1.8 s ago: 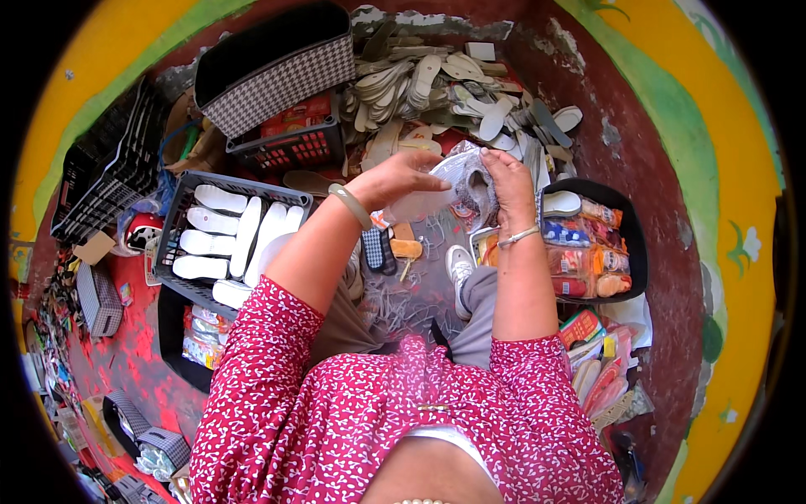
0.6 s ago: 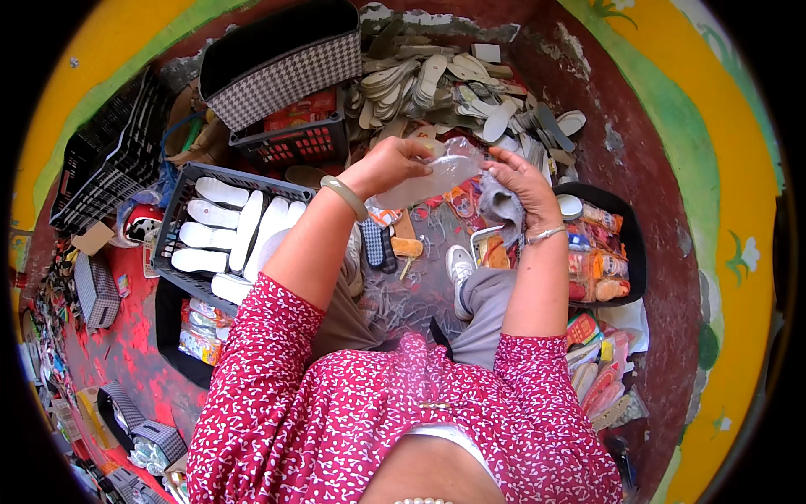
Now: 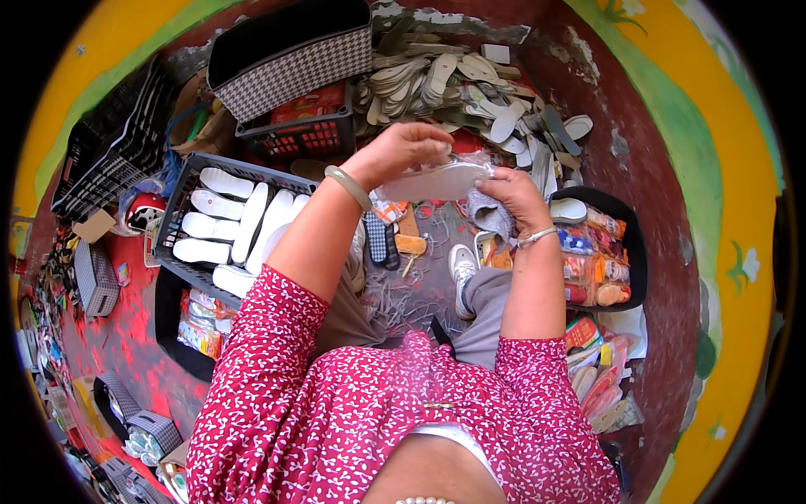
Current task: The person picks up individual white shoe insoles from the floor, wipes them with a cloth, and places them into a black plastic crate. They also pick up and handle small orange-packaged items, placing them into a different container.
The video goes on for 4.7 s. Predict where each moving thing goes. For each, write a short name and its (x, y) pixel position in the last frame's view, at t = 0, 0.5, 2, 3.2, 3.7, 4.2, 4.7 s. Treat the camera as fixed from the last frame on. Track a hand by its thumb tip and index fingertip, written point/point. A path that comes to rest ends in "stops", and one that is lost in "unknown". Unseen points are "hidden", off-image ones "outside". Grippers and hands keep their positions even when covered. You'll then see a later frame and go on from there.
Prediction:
gray wiping cloth: (490, 212) (499, 190) (480, 201) (440, 136) (488, 146) (452, 132) (431, 170)
white insole in clear plastic bag: (433, 181) (471, 119) (405, 117) (441, 126) (456, 157) (445, 160) (406, 125)
left hand: (441, 140)/(449, 139) (413, 110)/(431, 111) (398, 97)/(418, 98) (435, 121)/(465, 121) (442, 128)/(471, 130) (465, 156)/(474, 143) (396, 103)/(404, 91)
right hand: (481, 182)/(475, 178) (508, 157)/(499, 157) (484, 158)/(472, 153) (444, 165)/(448, 136) (493, 147)/(495, 134) (466, 153)/(458, 129) (447, 183)/(435, 169)

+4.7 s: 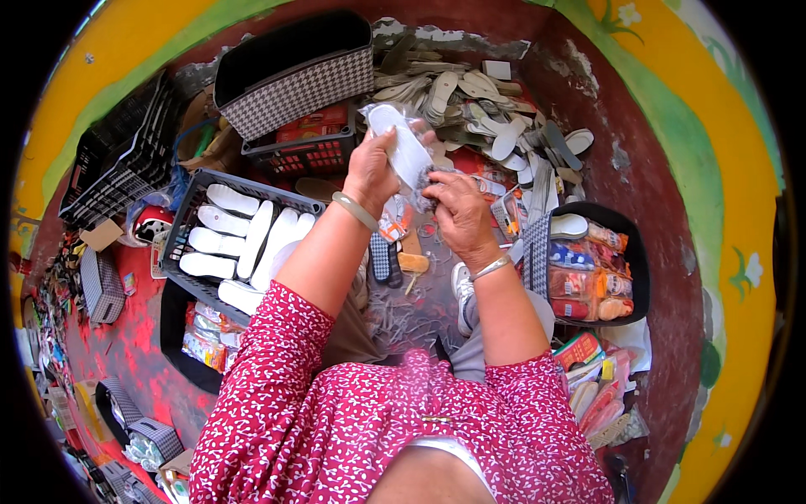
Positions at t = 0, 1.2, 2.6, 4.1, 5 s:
gray wiping cloth: (427, 192) (461, 229) (448, 229) (480, 154) (454, 164)
white insole in clear plastic bag: (403, 147) (419, 133) (435, 144) (466, 191) (485, 155)
left hand: (392, 126)/(400, 113) (365, 103)/(378, 106) (426, 152)/(446, 136) (459, 202)/(476, 179) (453, 189)/(469, 168)
right hand: (443, 204)/(430, 191) (468, 178)/(458, 164) (450, 194)/(448, 185) (485, 164)/(490, 148) (457, 184)/(458, 159)

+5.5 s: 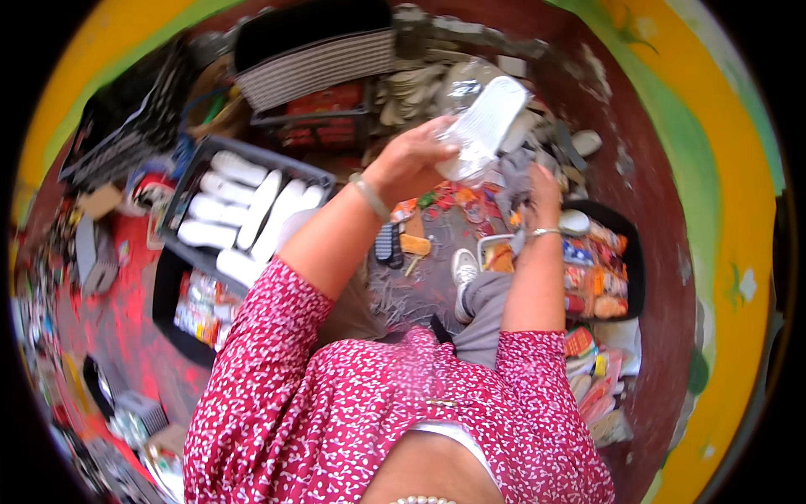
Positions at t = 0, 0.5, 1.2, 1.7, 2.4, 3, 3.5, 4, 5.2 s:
gray wiping cloth: (514, 180) (498, 186) (495, 206) (496, 225) (523, 197) (543, 188) (559, 208) (535, 202) (507, 199)
white insole in clear plastic bag: (484, 123) (174, 234) (233, 320) (255, 324) hidden hidden hidden hidden hidden
orange-edged insole package with barcode: hidden hidden hidden hidden (400, 194) (400, 194) (400, 202) (411, 216) (435, 207)
small loose white insole: hidden hidden hidden hidden hidden (401, 165) (401, 165) (401, 165) (404, 185)
left hand: (458, 149)/(481, 124) (181, 261)/(182, 236) (238, 326)/(235, 323) (257, 341)/(257, 341) (214, 286)/(213, 287) (413, 153)/(405, 153) (394, 222)/(390, 229) (411, 231)/(411, 225) (419, 208)/(411, 204)
right hand: (534, 164)/(528, 161) (508, 169)/(498, 174) (505, 190)/(497, 194) (506, 213)/(498, 220) (547, 164)/(531, 164) (568, 163)/(551, 161) (580, 182)/(561, 186) (560, 171)/(540, 176) (531, 171)/(507, 181)

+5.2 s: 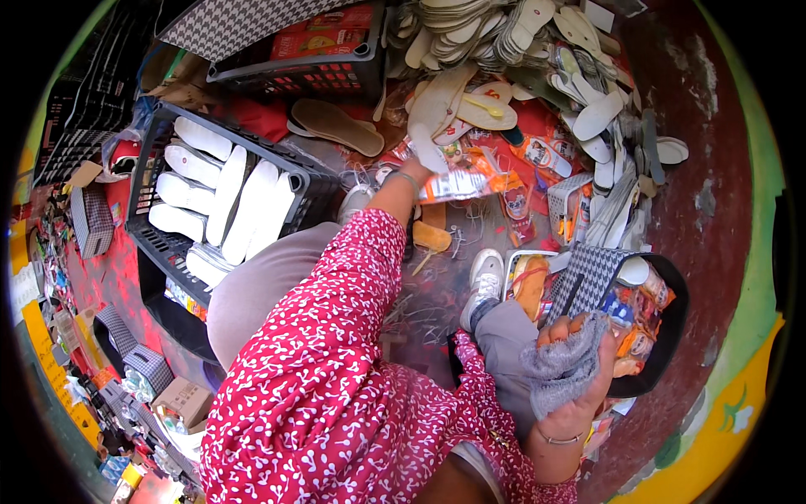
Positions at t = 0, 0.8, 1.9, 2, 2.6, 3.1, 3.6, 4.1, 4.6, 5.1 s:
gray wiping cloth: (565, 365) (554, 388) (563, 350) (562, 337) (548, 322) (519, 338) (493, 332) (460, 321) (558, 303) (571, 292)
orange-edged insole package with barcode: (463, 180) hidden (517, 212) (547, 238) (586, 282) (515, 318) (478, 272) (501, 298) (500, 355) (516, 379)
small loose white insole: (427, 150) (426, 150) (487, 181) (509, 188) (412, 178) (415, 267) stops
left hand: (442, 176)/(432, 164) (425, 159)/(412, 159) (489, 208)/(508, 174) (512, 225)/(536, 186) (407, 239)/(441, 186) (505, 272)/(522, 258) (474, 220)/(509, 209) (486, 218)/(538, 242) (509, 285)/(545, 282) (537, 341)/(559, 307)
right hand: (616, 329)/(580, 331) (606, 353)/(568, 357) (590, 317)/(588, 296) (591, 296)/(589, 274) (574, 285)/(564, 272) (531, 310)/(522, 284) (484, 302)/(481, 291) (471, 331)/(490, 311) (529, 324)/(570, 294) (554, 302)/(585, 285)

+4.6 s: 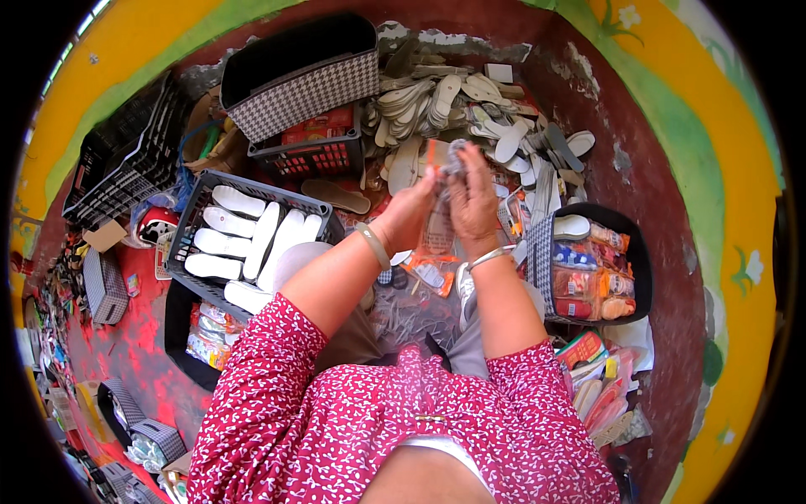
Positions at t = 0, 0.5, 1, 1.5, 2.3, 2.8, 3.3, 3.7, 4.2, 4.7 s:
gray wiping cloth: (453, 160) (468, 165) (405, 214) (486, 166) (472, 169) (399, 212) (461, 205) (400, 206) (445, 222) (451, 249)
orange-edged insole package with barcode: (440, 199) (455, 208) (394, 165) (459, 210) (459, 204) (396, 169) (371, 161) (397, 164) (425, 163) (433, 172)
left hand: (429, 167)/(459, 178) (457, 186)/(478, 192) (369, 141)/(408, 130) (453, 186)/(473, 204) (465, 198)/(482, 205) (370, 144)/(408, 132) (339, 132)/(374, 110) (363, 136)/(403, 120) (396, 139)/(413, 136) (418, 154)/(442, 144)
right hand: (448, 180)/(457, 154) (465, 178)/(470, 156) (411, 226)/(402, 203) (483, 173)/(484, 153) (474, 180)/(476, 162) (409, 226)/(398, 208) (474, 202)/(473, 177) (410, 230)/(392, 215) (435, 206)/(432, 195) (461, 197)/(451, 198)

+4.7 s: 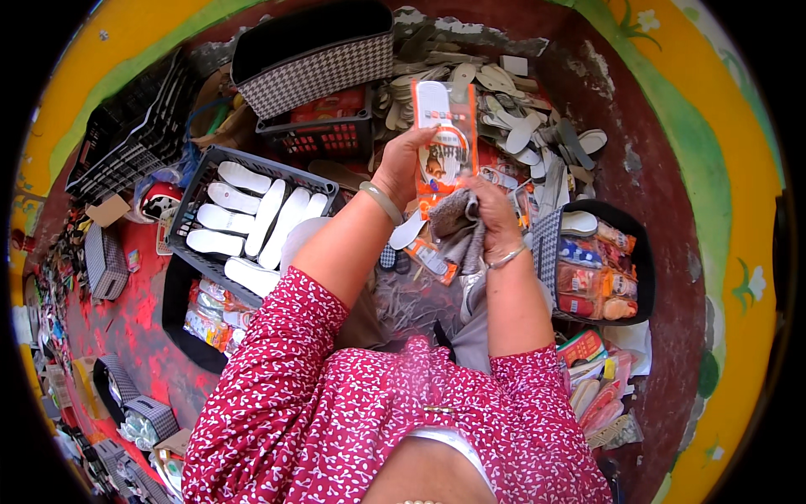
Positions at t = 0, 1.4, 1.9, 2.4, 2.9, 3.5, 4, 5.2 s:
gray wiping cloth: (458, 227) (530, 173) (495, 163) (540, 182) (499, 198) (521, 159) (409, 181) (453, 194)
orange-edged insole package with barcode: (445, 145) (464, 185) (445, 220) (459, 204) (448, 199) (448, 185) (413, 136) (441, 119)
left hand: (430, 124)/(455, 119) (468, 189)/(483, 166) (470, 209)/(483, 198) (461, 206)/(465, 207) (447, 195)/(452, 198) (449, 177)/(462, 172) (394, 119)/(430, 119) (424, 120)/(444, 107)
right hand: (472, 173)/(461, 174) (554, 162)/(538, 152) (495, 163)/(496, 151) (560, 163)/(549, 154) (493, 184)/(490, 164) (528, 155)/(534, 139) (419, 206)/(403, 179) (463, 178)/(466, 147)

